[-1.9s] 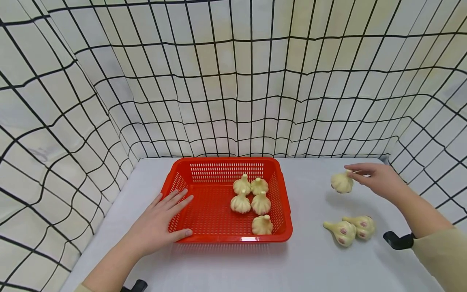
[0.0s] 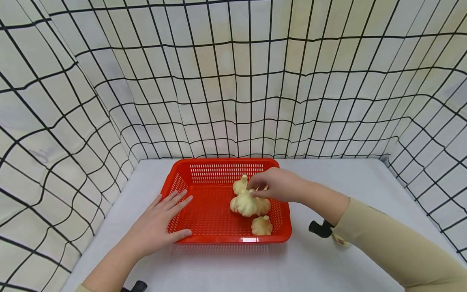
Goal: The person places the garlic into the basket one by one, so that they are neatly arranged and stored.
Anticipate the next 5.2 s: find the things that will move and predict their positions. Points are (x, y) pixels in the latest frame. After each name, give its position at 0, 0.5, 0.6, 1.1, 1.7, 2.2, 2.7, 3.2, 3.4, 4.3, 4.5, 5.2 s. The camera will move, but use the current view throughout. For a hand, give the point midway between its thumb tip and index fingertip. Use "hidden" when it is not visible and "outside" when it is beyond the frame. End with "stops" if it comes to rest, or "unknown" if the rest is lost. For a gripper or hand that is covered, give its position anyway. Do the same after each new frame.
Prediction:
garlic bulb: (246, 204) (240, 217) (240, 219) (241, 224) stops
right hand: (242, 195) (233, 209) (232, 210) (232, 216) (231, 210) (240, 200) (267, 196) (302, 202) (311, 208) (316, 228) (316, 227) (313, 224)

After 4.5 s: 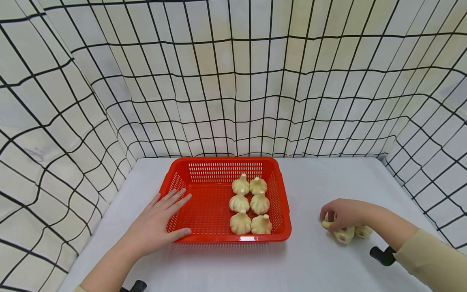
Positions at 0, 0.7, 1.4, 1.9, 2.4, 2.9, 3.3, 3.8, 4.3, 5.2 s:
garlic bulb: (343, 234) (341, 232) (332, 221) (322, 201) (307, 182) (284, 164) (256, 164) (233, 170) (220, 176) (222, 185)
right hand: (315, 226) (312, 223) (309, 209) (308, 188) (298, 170) (276, 153) (248, 153) (223, 160) (210, 167) (213, 176)

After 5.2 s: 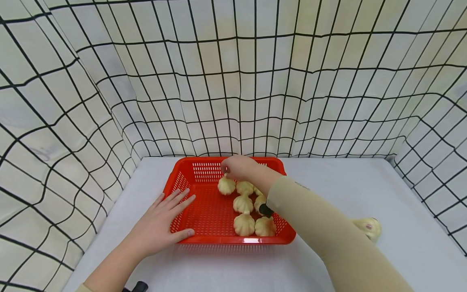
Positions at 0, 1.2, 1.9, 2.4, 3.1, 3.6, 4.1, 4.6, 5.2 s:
garlic bulb: (369, 228) (369, 228) (369, 228) (369, 228) (369, 228) (369, 228) (369, 228) (367, 232) (360, 224)
right hand: (217, 176) (217, 168) (233, 159) (259, 164) (302, 187) (325, 208) (337, 219) (338, 220) (332, 212)

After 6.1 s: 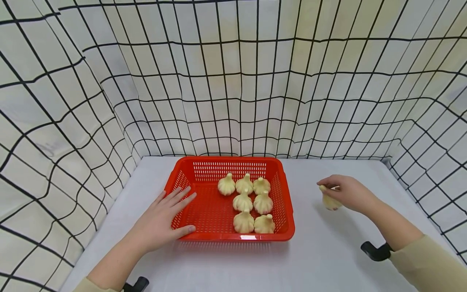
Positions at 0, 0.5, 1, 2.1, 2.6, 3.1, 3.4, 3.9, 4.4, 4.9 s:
garlic bulb: (332, 199) (317, 187) (300, 173) (244, 172) (229, 180) (223, 192) (222, 197) (224, 200) stops
right hand: (309, 188) (300, 174) (284, 163) (232, 162) (217, 169) (211, 182) (210, 187) (213, 189) stops

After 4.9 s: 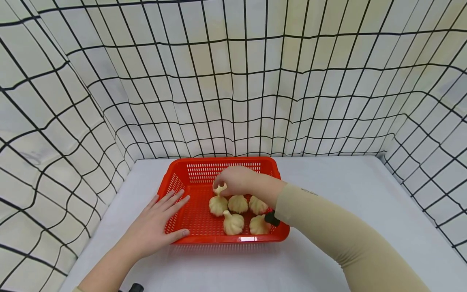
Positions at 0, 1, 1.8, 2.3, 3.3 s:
right hand: (209, 192) (215, 208) (224, 215) (230, 215) (232, 198)

